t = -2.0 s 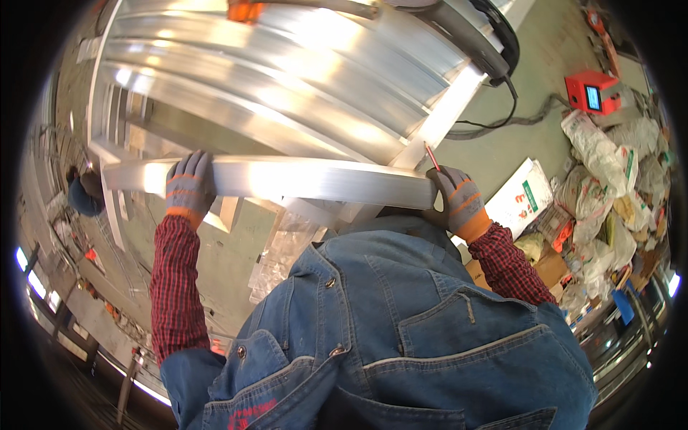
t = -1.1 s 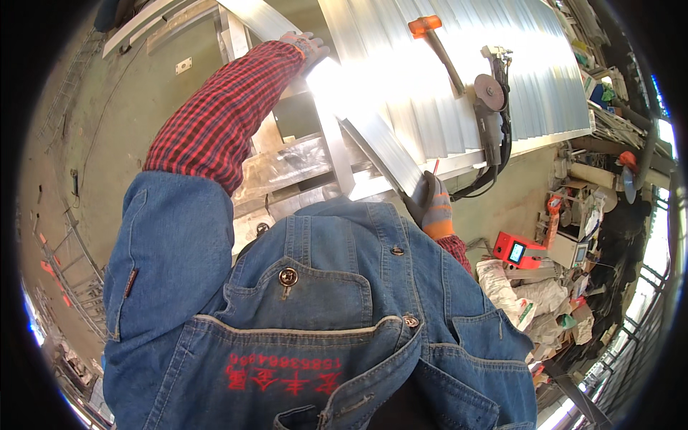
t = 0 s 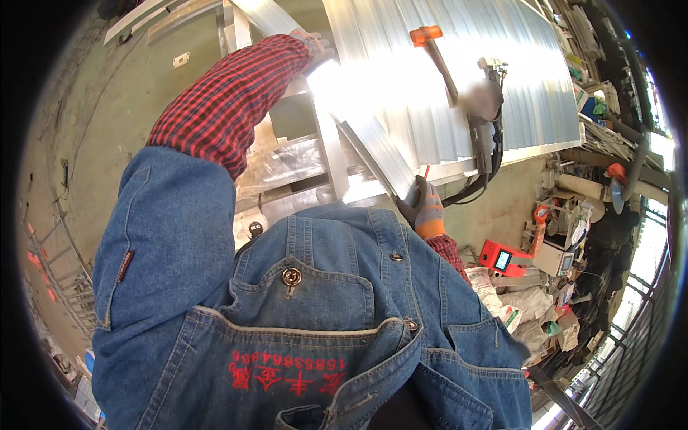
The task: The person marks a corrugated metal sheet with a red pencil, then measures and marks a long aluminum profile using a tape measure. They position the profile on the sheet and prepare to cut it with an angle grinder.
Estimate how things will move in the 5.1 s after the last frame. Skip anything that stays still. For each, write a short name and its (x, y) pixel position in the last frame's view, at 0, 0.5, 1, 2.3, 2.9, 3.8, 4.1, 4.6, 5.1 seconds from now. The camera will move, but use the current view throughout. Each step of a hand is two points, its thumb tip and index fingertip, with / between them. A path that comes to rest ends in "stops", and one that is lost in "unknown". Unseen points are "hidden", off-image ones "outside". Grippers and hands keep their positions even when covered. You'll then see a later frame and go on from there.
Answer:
long aluminum profile: (331, 86) (324, 80) (326, 79) (319, 69) stops
red pencil: (427, 172) (426, 174) (425, 174) (447, 117) (433, 110) (336, 140) (333, 144) (346, 135) (357, 113)
white tape measure: (255, 229) (255, 229) (255, 229) (255, 229) (255, 227) (346, 195) (348, 188) (329, 207) (322, 188)
left hand: (292, 67)/(323, 53) (306, 64)/(323, 58) (295, 70)/(324, 57) (247, 123)/(236, 91) (273, 228)/(232, 216) (322, 182)/(333, 169) (311, 178)/(325, 167) (316, 203)/(309, 176) (316, 178)/(308, 175)
right hand: (397, 200)/(418, 177) (396, 200)/(418, 178) (397, 201)/(417, 178) (414, 126)/(440, 116) (407, 124)/(428, 108) (342, 178)/(335, 158) (342, 179)/(338, 161) (330, 188)/(343, 169) (345, 147)/(350, 137)

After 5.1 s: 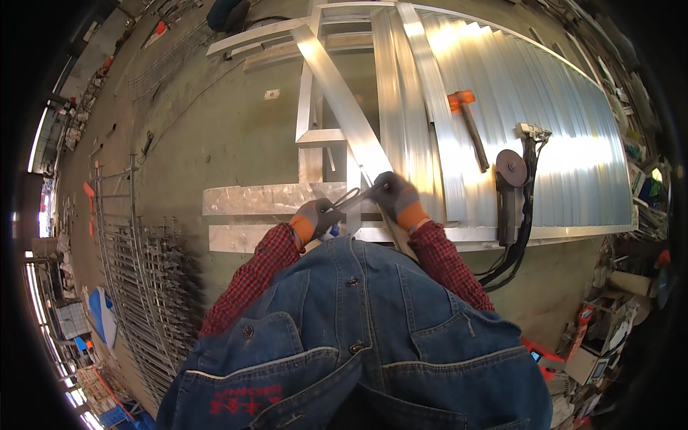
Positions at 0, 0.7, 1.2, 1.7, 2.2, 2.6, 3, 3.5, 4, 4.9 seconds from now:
red pencil: (382, 165) (403, 148) (403, 150) (412, 153) (416, 170) (390, 177) (386, 180) stops
white tape measure: (331, 218) (327, 191) stops
left hand: (337, 215)/(334, 213) (332, 190)/(330, 191) stops
right hand: (366, 192)/(374, 186) (385, 165)/(391, 160) (390, 165)/(393, 160) (404, 164)/(407, 156) (404, 165)/(406, 164) (381, 173)/(382, 167) (378, 176)/(378, 176) stops

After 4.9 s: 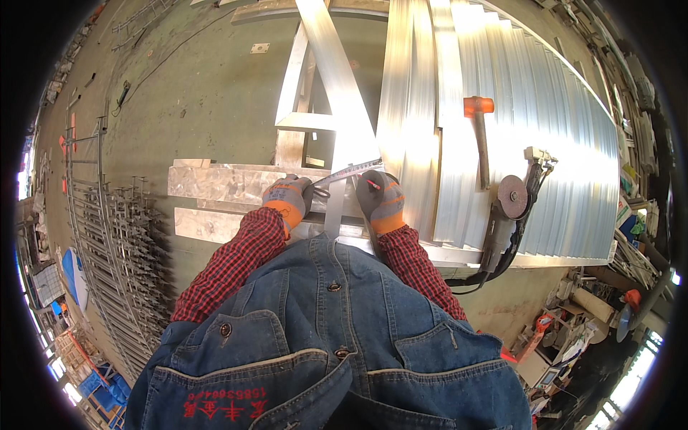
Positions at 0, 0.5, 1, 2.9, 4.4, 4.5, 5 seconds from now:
red pencil: (373, 184) (373, 184) (374, 184) (431, 230) (411, 274) (404, 276) (397, 271)
white tape measure: (306, 190) (306, 191) (306, 191) (322, 241) (329, 270) stops
left hand: (309, 189)/(305, 187) (308, 192)/(306, 187) (307, 191)/(306, 188) (328, 235)/(329, 233) (333, 272)/(333, 268) stops
right hand: (362, 182)/(364, 180) (361, 182)/(364, 180) (362, 181)/(364, 180) (422, 219)/(426, 210) (401, 272)/(403, 266) (393, 276)/(395, 271) (387, 274)/(389, 271)

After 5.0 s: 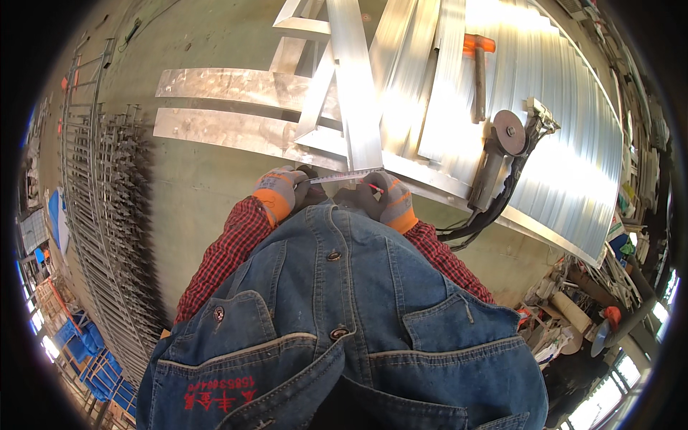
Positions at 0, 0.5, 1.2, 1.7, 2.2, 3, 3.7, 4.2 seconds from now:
red pencil: (374, 187) (375, 197) (367, 197) (369, 191) (368, 191) (369, 191) (368, 191) (418, 176)
white tape measure: (300, 184) (295, 182) (295, 183) (295, 184) (295, 185) (296, 184) (296, 184) (282, 176)
left hand: (305, 184)/(305, 183) (301, 183)/(300, 180) (300, 183)/(300, 182) (301, 186)/(301, 183) (300, 186)/(301, 184) (300, 186)/(300, 183) (301, 185)/(300, 183) (293, 164)/(293, 157)
right hand: (362, 188)/(365, 186) (359, 197)/(365, 192) (354, 196)/(357, 191) (355, 193)/(358, 188) (354, 194)/(357, 189) (355, 191)/(357, 186) (356, 190)/(358, 186) (408, 164)/(407, 153)

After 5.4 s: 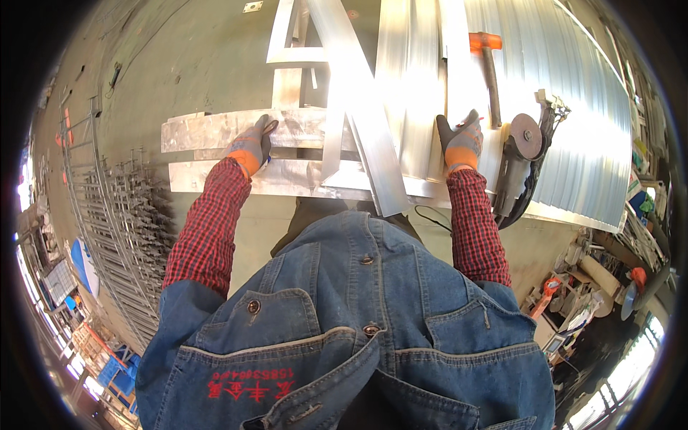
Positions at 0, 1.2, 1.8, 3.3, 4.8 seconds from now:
red pencil: (477, 119) (336, 168) (402, 90) (371, 123) (369, 123)
white tape measure: (263, 142) (303, 161) (286, 131) stops
left hand: (261, 137)/(263, 116) (315, 175)/(319, 145) (295, 129)/(296, 127) (291, 134)/(290, 131) (292, 135)/(293, 132)
right hand: (438, 120)/(471, 114) (314, 167)/(322, 154) (383, 100)/(387, 92) (363, 117)/(362, 116) (359, 121)/(358, 119)

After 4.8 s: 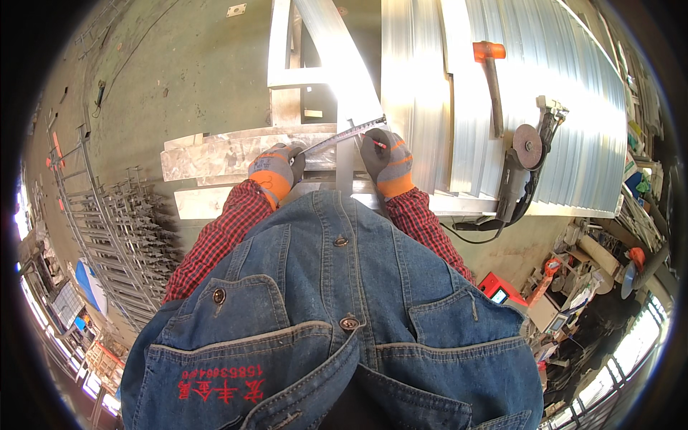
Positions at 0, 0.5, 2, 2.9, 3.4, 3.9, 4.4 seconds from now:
long aluminum profile: (344, 71) (344, 71) (344, 71) (350, 77) (359, 83) (365, 88) (366, 94)
red pencil: (377, 143) (378, 142) (489, 127) (425, 177) (440, 205) (444, 203) (440, 243)
white tape measure: (295, 159) (295, 159) (263, 156) (260, 170) stops
left hand: (300, 157)/(300, 152) (300, 157)/(299, 152) (277, 147)/(267, 129) (335, 71)/(347, 61) (361, 80)/(369, 72) (333, 74)/(385, 62) (341, 80)/(379, 63)
right hand: (367, 141)/(366, 139) (369, 138)/(367, 138) (450, 122)/(482, 121) (398, 189)/(414, 172) (409, 202)/(418, 200) (415, 196)/(428, 192) (404, 226)/(433, 221)

